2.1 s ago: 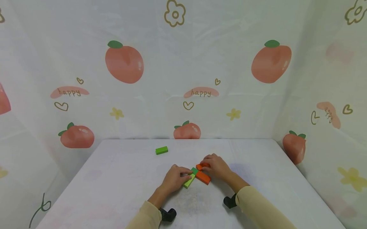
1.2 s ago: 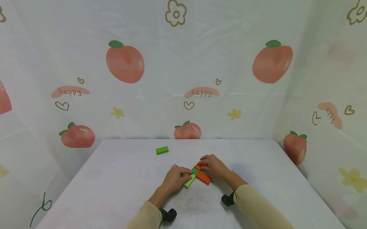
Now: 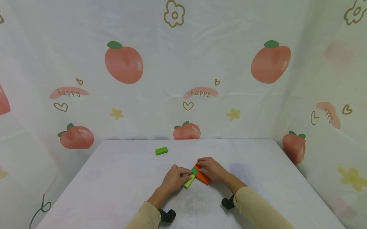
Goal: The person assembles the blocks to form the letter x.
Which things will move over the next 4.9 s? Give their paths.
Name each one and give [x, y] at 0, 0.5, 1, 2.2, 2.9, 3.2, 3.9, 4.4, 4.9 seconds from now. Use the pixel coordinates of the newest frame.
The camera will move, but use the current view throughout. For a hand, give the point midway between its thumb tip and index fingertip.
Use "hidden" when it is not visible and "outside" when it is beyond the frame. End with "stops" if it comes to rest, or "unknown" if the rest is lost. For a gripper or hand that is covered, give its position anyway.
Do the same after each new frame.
left hand: [190, 177] [189, 175] [183, 171] [171, 161] [163, 156] [160, 154] [160, 157] stops
right hand: [196, 169] [196, 171] [192, 182] [192, 184] stops

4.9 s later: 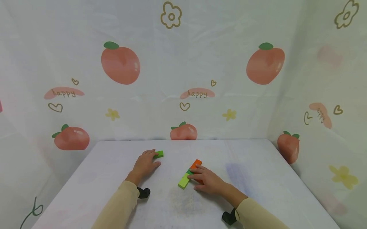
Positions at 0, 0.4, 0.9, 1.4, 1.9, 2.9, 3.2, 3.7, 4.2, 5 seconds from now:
green rectangular block: [158, 154] [159, 156] [158, 157] [158, 157] [157, 158] [158, 156] [160, 156] [162, 157] [164, 159] [169, 163]
left hand: [157, 159] [157, 160] [156, 160] [157, 159] [155, 160] [157, 157] [158, 157] [160, 158] [162, 161] [167, 164]

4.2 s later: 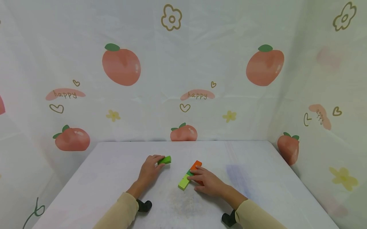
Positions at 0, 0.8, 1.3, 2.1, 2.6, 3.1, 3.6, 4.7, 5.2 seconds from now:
green rectangular block: [165, 160] [169, 163] [173, 164] [177, 168] [179, 170] [181, 170] stops
left hand: [163, 162] [167, 165] [170, 166] [175, 169] [177, 171] [179, 172] [180, 171] [176, 167] [167, 168]

